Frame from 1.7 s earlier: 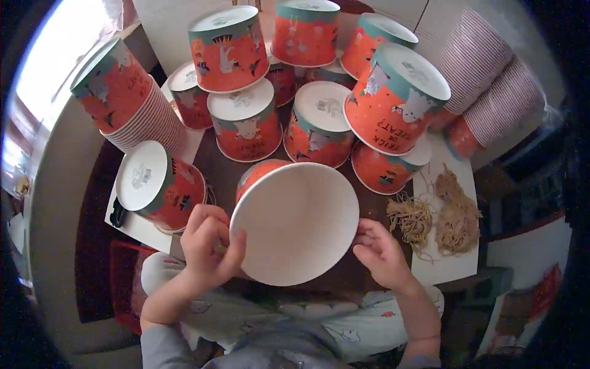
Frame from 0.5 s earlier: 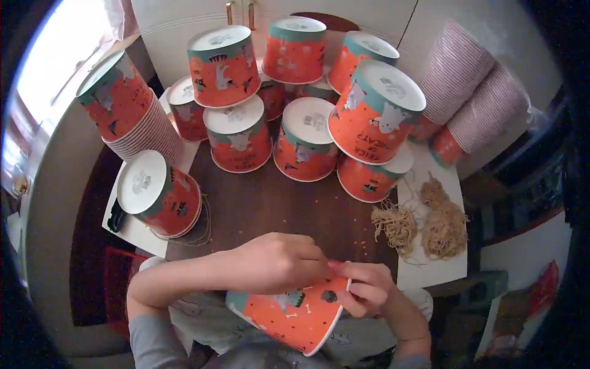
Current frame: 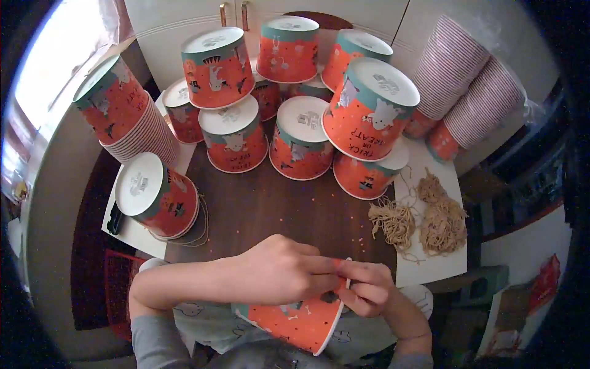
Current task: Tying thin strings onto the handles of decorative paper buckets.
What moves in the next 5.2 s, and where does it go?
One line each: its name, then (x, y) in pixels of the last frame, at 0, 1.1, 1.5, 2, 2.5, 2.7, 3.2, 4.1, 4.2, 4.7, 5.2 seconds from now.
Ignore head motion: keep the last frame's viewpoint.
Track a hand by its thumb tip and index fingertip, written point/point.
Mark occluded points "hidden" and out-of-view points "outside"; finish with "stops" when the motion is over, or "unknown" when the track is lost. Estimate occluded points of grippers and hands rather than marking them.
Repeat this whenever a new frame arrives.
orange paper bucket with white interior: (293, 315) (310, 235) stops
thin jute string: hidden hidden hidden (381, 216) (503, 163) (513, 186) (355, 250) (352, 245) (349, 246) (349, 247) (344, 241)
left hand: (312, 290)/(328, 282) (262, 192)/(258, 185) (266, 232)/(264, 194) (263, 236)/(264, 200) (264, 241)/(264, 204) (270, 235)/(265, 199) (257, 240)/(258, 240) (261, 251)/(266, 239) (265, 261)/(270, 246) (264, 262)/(264, 254) (258, 252)/(254, 246)
right hand: (334, 290)/(341, 294) (346, 207)/(346, 199) (382, 221)/(378, 215) (380, 226)/(378, 221) (536, 101)/(534, 97) unknown

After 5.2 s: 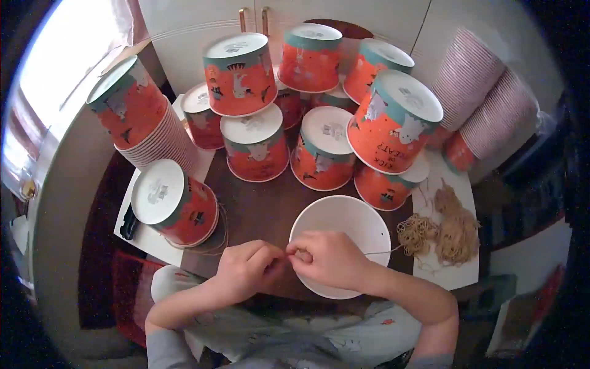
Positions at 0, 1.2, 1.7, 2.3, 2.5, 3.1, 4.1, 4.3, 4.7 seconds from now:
thin jute string: (369, 254) (371, 251) (370, 251) (372, 250) (295, 260) (303, 260) (308, 244) (314, 253) (295, 255)
left hand: (282, 264)/(280, 258) (281, 265)/(281, 252) (282, 266)/(282, 253) (285, 267)/(283, 256) (269, 264)/(272, 256) (274, 236)/(275, 237) (288, 247)/(286, 249) (289, 250)/(287, 251) (290, 257)/(287, 250)
right hand: (294, 260)/(295, 253) (300, 258)/(300, 253) (299, 257)/(300, 253) (299, 263)/(296, 255) (308, 268)/(303, 252) (316, 265)/(312, 253) (313, 264)/(315, 258) (293, 287)/(292, 282) (295, 262)/(293, 243)

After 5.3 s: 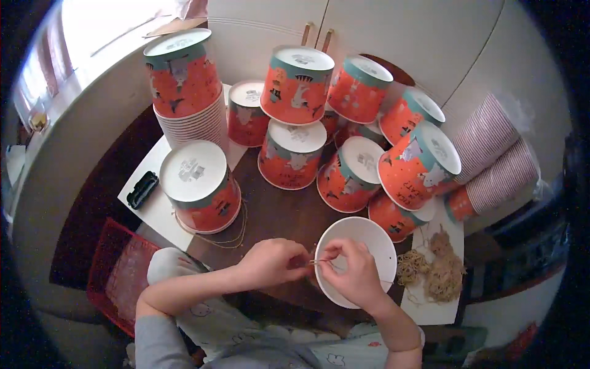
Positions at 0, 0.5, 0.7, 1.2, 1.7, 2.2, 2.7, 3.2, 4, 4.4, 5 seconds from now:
orange paper bucket with white interior: (356, 260) (356, 260) (356, 260) (356, 260) (356, 260) (356, 260) (356, 260) (356, 260) (354, 259) (349, 258) (343, 256)
left hand: (304, 268)/(302, 259) (305, 263)/(310, 255) (308, 265)/(311, 257) (310, 260)/(313, 258) (313, 260)/(314, 266) (314, 260)/(316, 266) (314, 269)/(315, 263) (311, 260)/(309, 258) (313, 269)/(314, 267) (313, 263)/(314, 263) (311, 257)/(314, 254)

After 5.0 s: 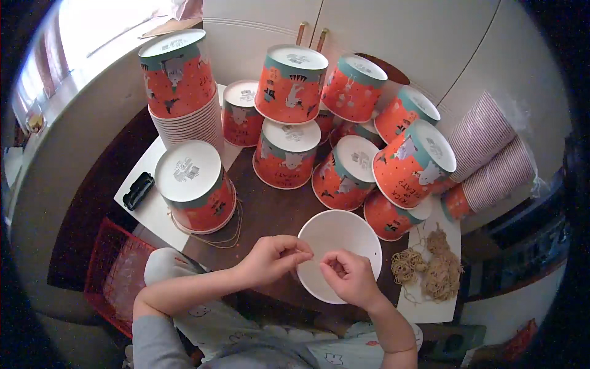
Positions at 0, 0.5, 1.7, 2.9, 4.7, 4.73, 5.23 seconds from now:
orange paper bucket with white interior: (338, 255) (340, 255) (340, 258) (344, 258) (371, 288) stops
thin jute string: (315, 261) (316, 262) (340, 285) (397, 285) (359, 279) (357, 280) (348, 279)
left hand: (307, 256)/(309, 254) (305, 258)/(308, 250) (300, 268)/(301, 255) (296, 250)/(295, 249) (350, 287)/(345, 283) (348, 286)/(343, 281) (343, 282)/(342, 270)
right hand: (321, 266)/(324, 261) (321, 266)/(324, 261) (325, 256)/(333, 239) (504, 299)/(501, 301) (369, 275)/(371, 270) (369, 275)/(372, 269) (349, 280)/(350, 276)

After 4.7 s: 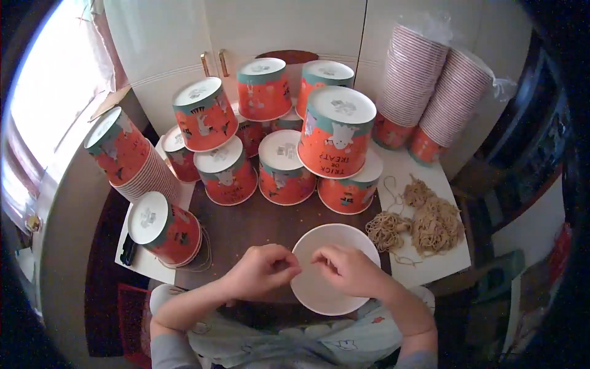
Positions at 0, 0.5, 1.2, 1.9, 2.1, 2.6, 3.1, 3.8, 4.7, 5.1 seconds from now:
orange paper bucket with white interior: (335, 268) (335, 270) (335, 270) (335, 270) (335, 270) (329, 241) (313, 235) stops
thin jute string: (310, 265) (303, 266) (330, 278) (329, 278) (329, 277) (295, 252) (275, 258) (293, 245) (323, 225) (322, 227)
left hand: (300, 273)/(298, 269) (294, 271)/(289, 259) (295, 248)/(302, 238) (295, 249)/(302, 240) (295, 249)/(302, 241) (287, 258)/(287, 251) (248, 262)/(250, 262) (285, 251)/(288, 251) (272, 259)/(269, 254) (269, 257)/(270, 243)
right hand: (321, 257)/(321, 250) (307, 267)/(309, 262) (312, 248)/(315, 246) (310, 251)/(312, 250) (310, 252)/(313, 251) (296, 252)/(297, 246) (314, 255)/(308, 246) (304, 249)/(296, 246) (278, 275)/(280, 259) (279, 260)/(274, 247)

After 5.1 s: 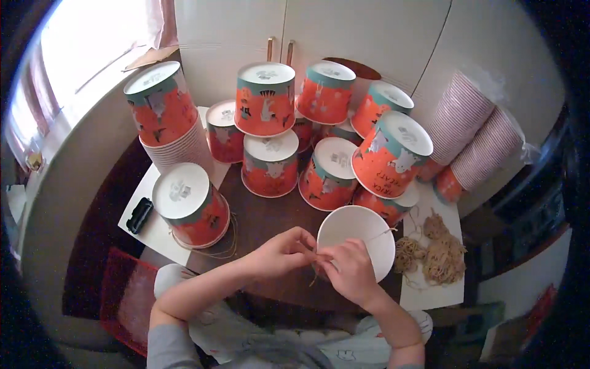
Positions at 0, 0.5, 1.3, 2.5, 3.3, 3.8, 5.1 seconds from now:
left hand: (314, 258)/(314, 245) (316, 277)/(315, 266) (314, 262)/(317, 252) (320, 259)/(326, 262) (310, 245)/(309, 244) (321, 269)/(321, 264) (322, 258)/(322, 250)
right hand: (321, 263)/(323, 250) (323, 259)/(331, 246) (324, 260)/(330, 249) (330, 266)/(332, 261) (332, 264)/(334, 261) (332, 264)/(333, 260) (337, 263)/(337, 259)

